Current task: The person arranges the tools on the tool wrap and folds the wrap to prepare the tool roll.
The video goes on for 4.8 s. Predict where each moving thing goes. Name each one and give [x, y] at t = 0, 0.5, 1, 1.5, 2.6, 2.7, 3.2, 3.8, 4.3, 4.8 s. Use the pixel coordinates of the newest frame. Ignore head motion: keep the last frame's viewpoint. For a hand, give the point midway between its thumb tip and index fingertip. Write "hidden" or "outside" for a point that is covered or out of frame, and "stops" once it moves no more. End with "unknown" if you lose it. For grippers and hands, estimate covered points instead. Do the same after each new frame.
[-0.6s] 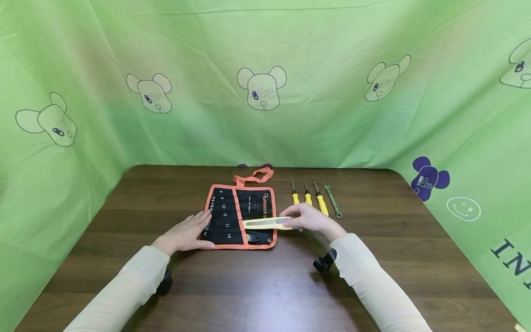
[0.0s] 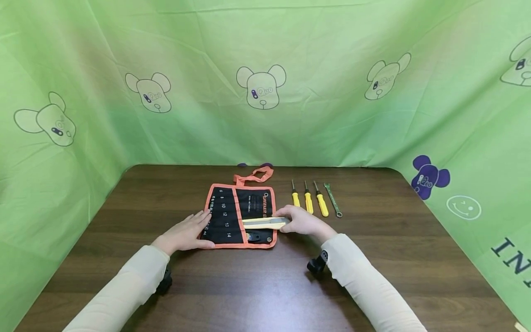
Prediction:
pale yellow utility knife: [267, 223] [262, 224] [257, 223] stops
right hand: [290, 223] [281, 224] [275, 223] [270, 222] [299, 186] [305, 183] [336, 180] [347, 194] [348, 202] [351, 207]

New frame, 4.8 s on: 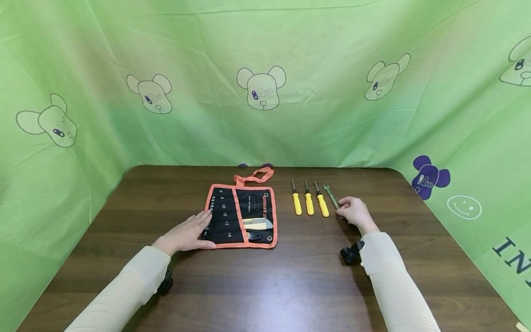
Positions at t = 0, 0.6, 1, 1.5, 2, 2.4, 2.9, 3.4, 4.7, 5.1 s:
metal combination wrench: [334, 200] [333, 200] [330, 191] [316, 185] [294, 187] [283, 193] [268, 203] [262, 212] [256, 213] [254, 214]
right hand: [352, 208] [354, 209] [352, 200] [340, 193] [320, 194] [309, 198] [298, 206] [291, 212] [286, 211] [282, 212]

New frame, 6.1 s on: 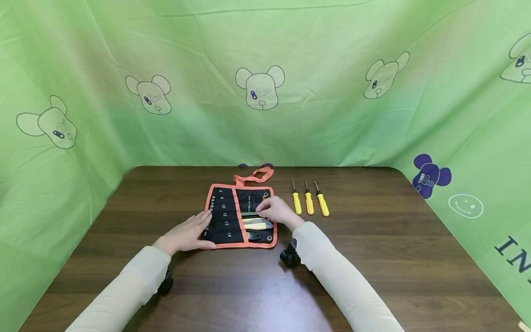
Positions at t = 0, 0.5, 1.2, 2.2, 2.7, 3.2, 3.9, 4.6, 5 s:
right hand: [271, 213] [265, 212] [266, 210] [287, 187] [305, 179] [319, 177] [333, 185] [335, 197] [334, 201]

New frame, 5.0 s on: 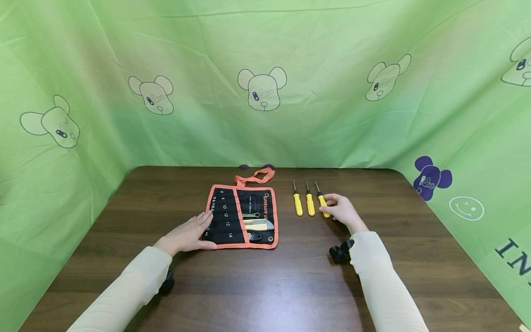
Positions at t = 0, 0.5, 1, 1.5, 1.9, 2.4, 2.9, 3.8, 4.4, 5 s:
yellow-handled screwdriver: [322, 199] [322, 199] [321, 195] [310, 188] [299, 183] [279, 191] [270, 201] [264, 208] [257, 206] [250, 206]
right hand: [335, 203] [339, 204] [339, 202] [330, 195] [320, 191] [304, 196] [294, 204] [289, 210] [283, 204] [275, 205]

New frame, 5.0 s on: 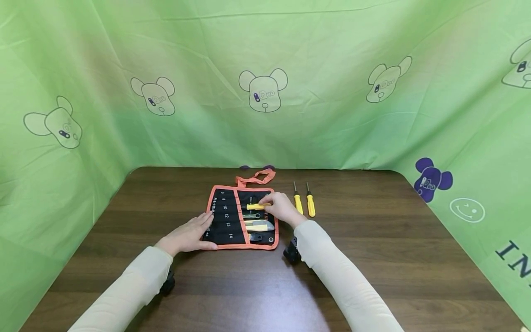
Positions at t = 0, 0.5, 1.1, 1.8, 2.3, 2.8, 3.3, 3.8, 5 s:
right hand: [276, 206] [275, 207] [274, 205] [269, 206] [270, 204] [279, 193] [297, 184] [314, 185] [322, 202]

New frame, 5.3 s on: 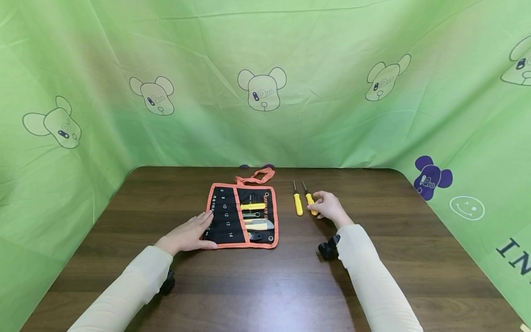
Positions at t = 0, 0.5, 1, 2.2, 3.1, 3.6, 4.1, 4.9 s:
yellow-handled screwdriver: [309, 197] [309, 195] [304, 187] [276, 187] [263, 197] [263, 200] [258, 198] [249, 199]
right hand: [324, 201] [325, 200] [322, 194] [298, 193] [286, 199] [286, 199] [284, 195] [273, 199]

